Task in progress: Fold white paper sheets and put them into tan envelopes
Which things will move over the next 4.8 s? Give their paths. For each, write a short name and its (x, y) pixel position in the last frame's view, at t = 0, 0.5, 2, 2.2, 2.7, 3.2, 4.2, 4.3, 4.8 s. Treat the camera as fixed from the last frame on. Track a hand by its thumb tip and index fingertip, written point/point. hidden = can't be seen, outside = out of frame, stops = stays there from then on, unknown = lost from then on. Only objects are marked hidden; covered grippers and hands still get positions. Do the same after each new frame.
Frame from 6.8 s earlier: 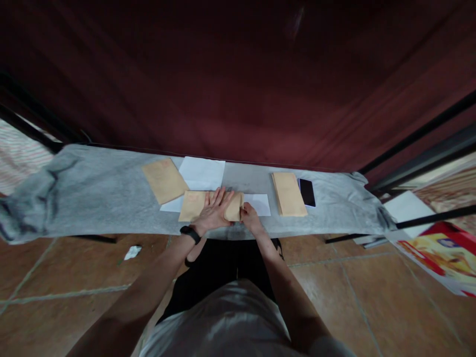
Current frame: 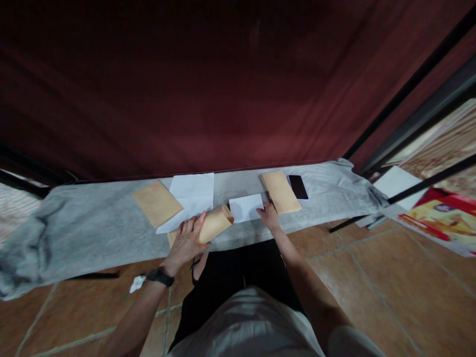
tan envelope: (202, 229) (200, 227) (218, 224) (220, 224) (224, 213) (226, 206) (237, 198) stops
left hand: (207, 241)/(204, 213) (207, 240)/(201, 214) (222, 237)/(220, 211) (222, 237)/(222, 212) (225, 230)/(215, 209) (235, 224)/(232, 223) (227, 209)/(227, 200) (232, 205)/(233, 196) (247, 191)/(248, 183)
right hand: (259, 209)/(260, 208) (258, 213)/(258, 215) (245, 218)/(246, 209) (245, 220)/(243, 219) (248, 214)/(247, 216) (249, 214)/(248, 214) (252, 219)/(246, 215) stops

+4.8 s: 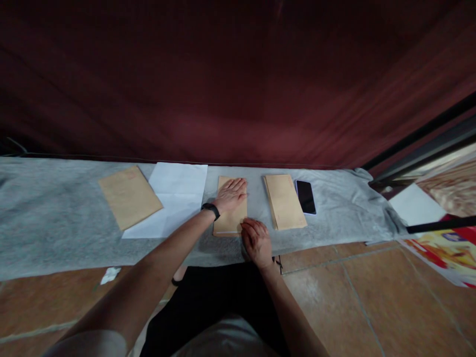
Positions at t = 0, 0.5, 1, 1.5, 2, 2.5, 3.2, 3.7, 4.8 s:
left hand: (245, 196)/(247, 185) (242, 219)/(247, 205) (239, 244)/(244, 225) (228, 247)/(235, 236) (226, 242)/(234, 235) stops
right hand: (245, 233)/(239, 226) (245, 234)/(240, 226) (245, 235)/(240, 227) (243, 235)/(237, 226) (241, 210)/(238, 198) (239, 204)/(239, 191) (233, 233)/(226, 222) (232, 210)/(230, 197) (240, 241)/(235, 235)

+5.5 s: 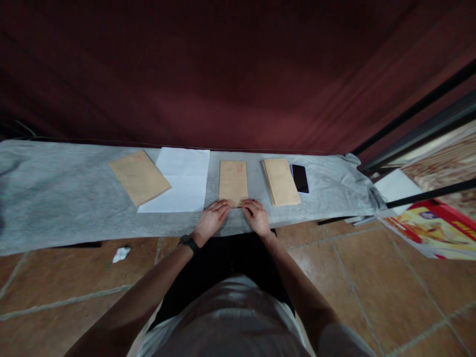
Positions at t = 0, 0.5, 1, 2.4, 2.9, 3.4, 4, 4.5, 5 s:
left hand: (228, 211)/(232, 208) (228, 211)/(231, 207) (230, 210)/(231, 210) (228, 206)/(229, 208) (228, 208)/(228, 209) (222, 205)/(223, 206) (231, 220)/(235, 207) (236, 223)/(238, 207) (237, 222)/(238, 207)
right hand: (243, 209)/(240, 209) (244, 208)/(241, 207) (242, 208)/(241, 207) (244, 205)/(242, 203) (233, 220)/(234, 207) (234, 220)/(234, 207) (235, 220)/(234, 208) (242, 216)/(241, 205) (234, 201)/(231, 191)

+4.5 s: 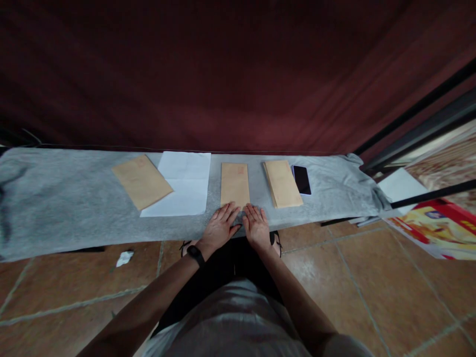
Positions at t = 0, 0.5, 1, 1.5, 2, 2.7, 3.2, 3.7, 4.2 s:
right hand: (244, 218)/(243, 207) (235, 203)/(232, 193) (233, 183)/(231, 171) (226, 186)/(223, 175) (226, 203)/(220, 193) (235, 184)/(234, 174) (236, 222)/(239, 207) (240, 223)/(245, 208) (242, 222)/(246, 208)

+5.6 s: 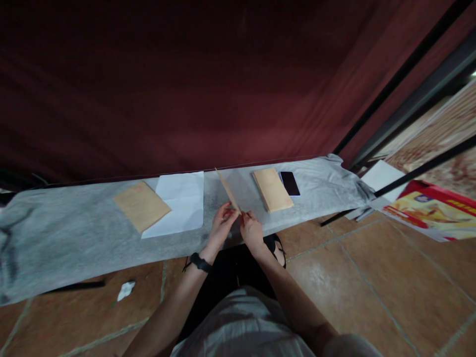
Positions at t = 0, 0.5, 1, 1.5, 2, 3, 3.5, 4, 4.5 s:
tan envelope: (228, 191) (240, 200) (231, 200) stops
left hand: (235, 213)/(232, 205) (234, 219)/(228, 212) (225, 224)/(220, 213) (242, 219)/(243, 209) (241, 197)/(242, 189) (242, 213)/(246, 203) (243, 227)/(246, 213) (242, 239)/(243, 218) (238, 242)/(240, 221)
right hand: (242, 217)/(239, 216) (236, 218)/(234, 226) (240, 229)/(237, 219) (239, 232)/(238, 220) (240, 232)/(238, 218) (242, 230)/(238, 221) (243, 231)/(238, 222) (244, 231)/(237, 221) (240, 232)/(238, 219)

